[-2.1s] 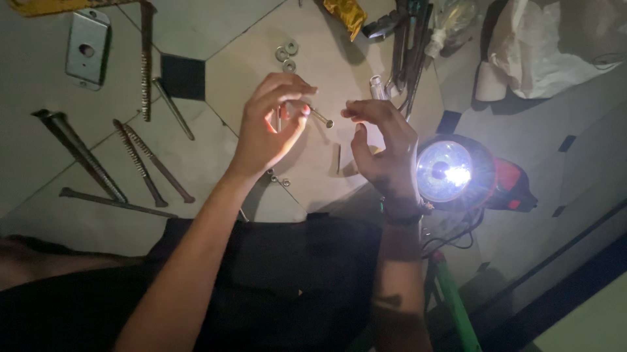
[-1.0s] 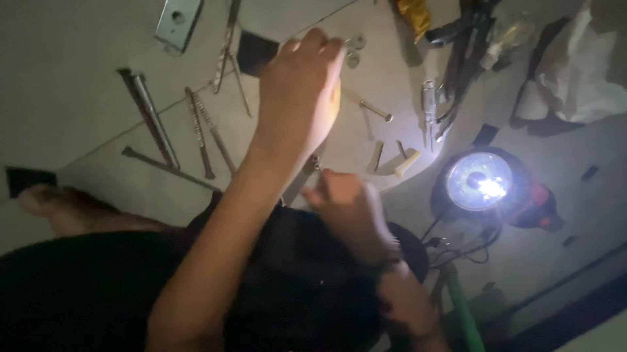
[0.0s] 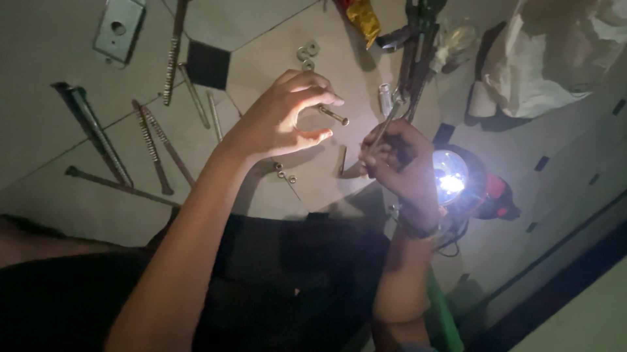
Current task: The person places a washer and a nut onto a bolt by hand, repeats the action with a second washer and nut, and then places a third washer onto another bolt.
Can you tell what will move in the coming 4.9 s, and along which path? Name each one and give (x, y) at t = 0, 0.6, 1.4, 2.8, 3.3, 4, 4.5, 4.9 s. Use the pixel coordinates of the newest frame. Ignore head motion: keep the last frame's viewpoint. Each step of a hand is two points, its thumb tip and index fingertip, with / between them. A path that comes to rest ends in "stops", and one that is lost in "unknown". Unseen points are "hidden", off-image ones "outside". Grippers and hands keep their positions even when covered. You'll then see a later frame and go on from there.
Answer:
long silver bolt: (383, 130) (375, 139) (368, 139) (365, 137) (365, 140) (368, 139) (374, 146) (380, 131)
left hand: (328, 135)/(338, 104) (340, 135)/(337, 118) (340, 133)/(343, 117) (337, 134)/(338, 121) stops
right hand: (370, 158)/(374, 137) (357, 135)/(364, 125) (353, 134)/(359, 122) (354, 136)/(356, 123) (350, 134)/(354, 122) (352, 136)/(357, 119) (355, 136)/(359, 122) (366, 133)/(368, 122)

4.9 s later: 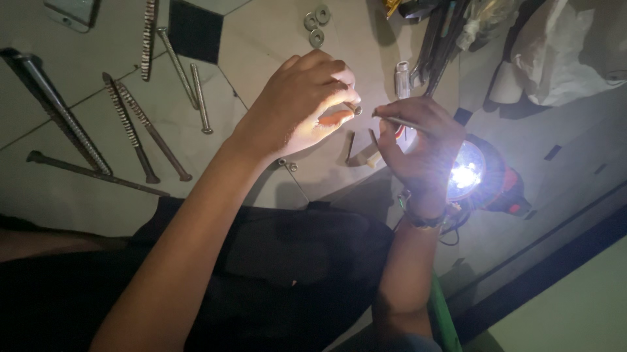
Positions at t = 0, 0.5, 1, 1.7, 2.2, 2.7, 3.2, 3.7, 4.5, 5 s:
silver bolt with nuts: (351, 106) (348, 103) (349, 104) (348, 103) (347, 102) (341, 101) (344, 101) (343, 101) (340, 102) (338, 102)
long silver bolt: (400, 121) (383, 122) (384, 121) (382, 124) (376, 138) (370, 128) (363, 123) stops
left hand: (349, 119)/(352, 105) (346, 114)/(347, 101) (341, 111)/(348, 99) (344, 112)/(348, 102) (343, 115)/(347, 101) (344, 113)/(345, 101) (340, 115)/(344, 101) (340, 111)/(343, 101) (339, 113)/(342, 93) (331, 111)/(337, 80)
right hand: (382, 121)/(386, 109) (367, 121)/(367, 104) (364, 118)/(367, 103) (362, 120)/(362, 102) (355, 118)/(358, 100) (350, 114)/(353, 98) (354, 112)/(363, 83) (352, 112)/(365, 84) (343, 115)/(364, 79) (339, 117)/(360, 78)

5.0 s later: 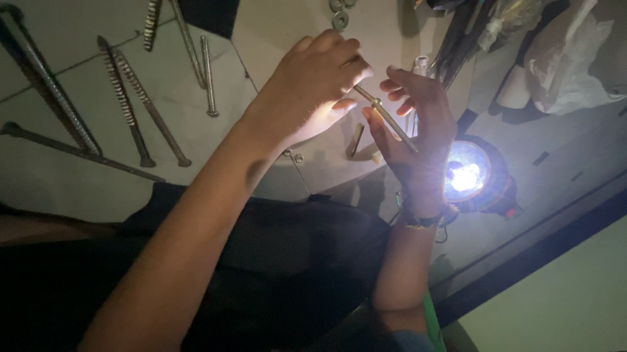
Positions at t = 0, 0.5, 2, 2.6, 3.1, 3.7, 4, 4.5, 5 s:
silver bolt with nuts: (364, 94) (364, 94) (427, 99) (421, 90) (423, 91) (418, 93) (417, 93) (414, 85) (398, 80)
silver hex nut: (376, 103) (376, 103) (406, 99) (406, 85) (405, 85) (397, 87) (399, 87) (396, 78) (389, 76)
left hand: (351, 102)/(363, 70) (352, 102)/(360, 76) (389, 118)/(408, 91) (372, 141)/(401, 132) (364, 129)/(389, 113) (356, 127)/(396, 65) (363, 120)/(385, 96) (358, 132)/(379, 122) (283, 138)/(293, 125)
right hand: (362, 109)/(394, 70) (365, 109)/(382, 79) (414, 109)/(422, 90) (416, 96)/(418, 80) (411, 98)/(417, 81) (406, 100)/(412, 83) (404, 98)/(411, 82) (400, 93)/(405, 79) (410, 84)/(408, 69)

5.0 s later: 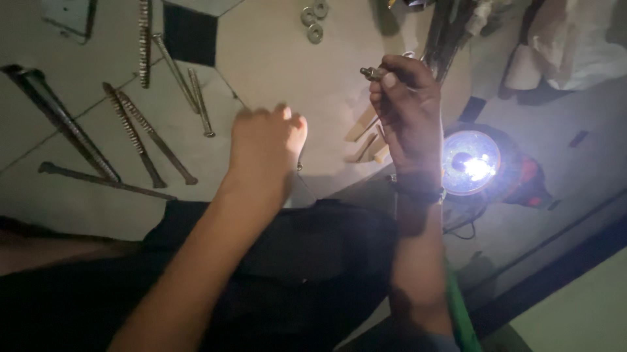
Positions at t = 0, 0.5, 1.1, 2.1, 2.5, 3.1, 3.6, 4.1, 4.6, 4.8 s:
silver bolt with nuts: (380, 76) (391, 64) (408, 110) (408, 123) (398, 103) stops
silver hex nut: (371, 73) (388, 56) (388, 102) (395, 118) (385, 95) (380, 95) (381, 96) (381, 93) (387, 93) (387, 93)
silver hex nut: hidden hidden (373, 104) (365, 98) (376, 91) (376, 93) (375, 93) (396, 100) (408, 104) (382, 89)
left hand: (279, 149)/(288, 134) (287, 133)/(291, 135) (371, 111)/(372, 94) (358, 105)/(368, 73) (378, 130)/(415, 82) (373, 103)/(382, 69) (366, 105)/(373, 85) (357, 128)/(403, 86) (352, 135)/(409, 102) (350, 135)/(395, 115)
right hand: (393, 77)/(390, 62) (405, 85)/(408, 58) (409, 112)/(422, 101) (409, 134)/(419, 121) (400, 109)/(419, 98) (396, 106)/(413, 99) (395, 108)/(414, 99) (398, 106)/(418, 98) stops

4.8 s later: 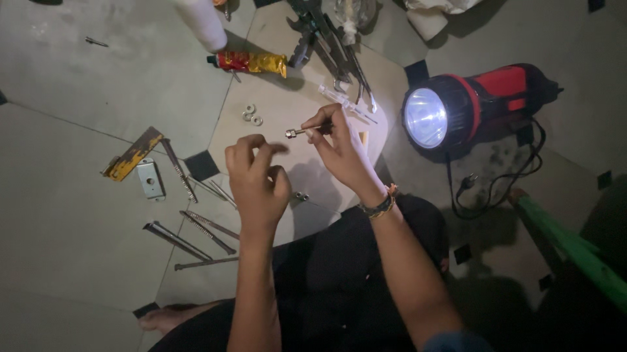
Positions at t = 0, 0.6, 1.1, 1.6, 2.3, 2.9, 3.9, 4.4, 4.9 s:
silver bolt with nuts: (307, 130) (309, 130) (312, 129) (311, 129) (305, 131) (307, 136) (301, 144) (296, 147) (296, 147)
silver hex nut: (294, 133) (294, 133) (298, 131) (298, 132) (295, 133) (291, 141) (288, 147) stops
silver hex nut: (289, 134) (290, 134) (294, 132) (293, 133) (291, 135) (287, 142) (284, 149) stops
left hand: (275, 171)/(283, 146) (275, 172)/(287, 124) (288, 173)/(287, 122) (284, 172)/(286, 123) (289, 144)/(277, 124) (287, 151)/(284, 140) (278, 148)/(277, 142) (290, 159)/(280, 146) (290, 161)/(280, 142)
right hand: (312, 132)/(315, 120) (313, 131)/(317, 121) (313, 131)/(318, 120) (313, 130)/(321, 122) (314, 132)/(321, 125) (307, 139)/(312, 128) (303, 145)/(310, 134) (300, 148)/(308, 139) (303, 147)/(312, 139)

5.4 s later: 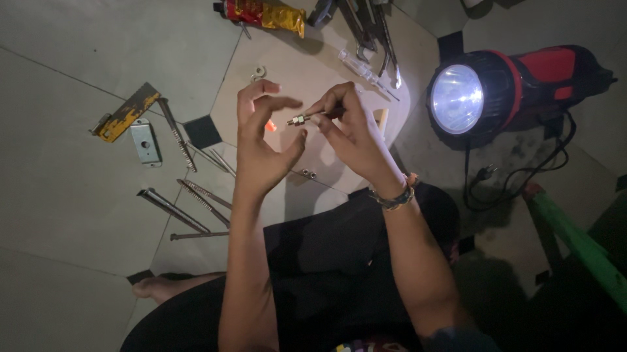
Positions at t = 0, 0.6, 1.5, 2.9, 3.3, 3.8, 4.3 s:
silver bolt with nuts: (310, 117) (315, 108) (333, 107) (320, 117) stops
silver hex nut: (302, 119) (307, 111) (317, 108) (304, 122) stops
silver hex nut: (297, 121) (303, 113) (312, 108) (300, 124) stops
silver hex nut: (306, 172) (306, 172) (282, 125) (292, 126) (290, 121) stops
left hand: (302, 134)/(295, 109) (297, 128)/(281, 94) (285, 132)/(276, 125) (290, 132)/(287, 121) (291, 129)/(283, 110) (294, 130)/(288, 120) (291, 128)/(284, 123)
right hand: (317, 118)/(327, 108) (323, 113)/(333, 101) (333, 109)/(350, 91) (319, 121)/(330, 107) (319, 117)/(331, 103) stops

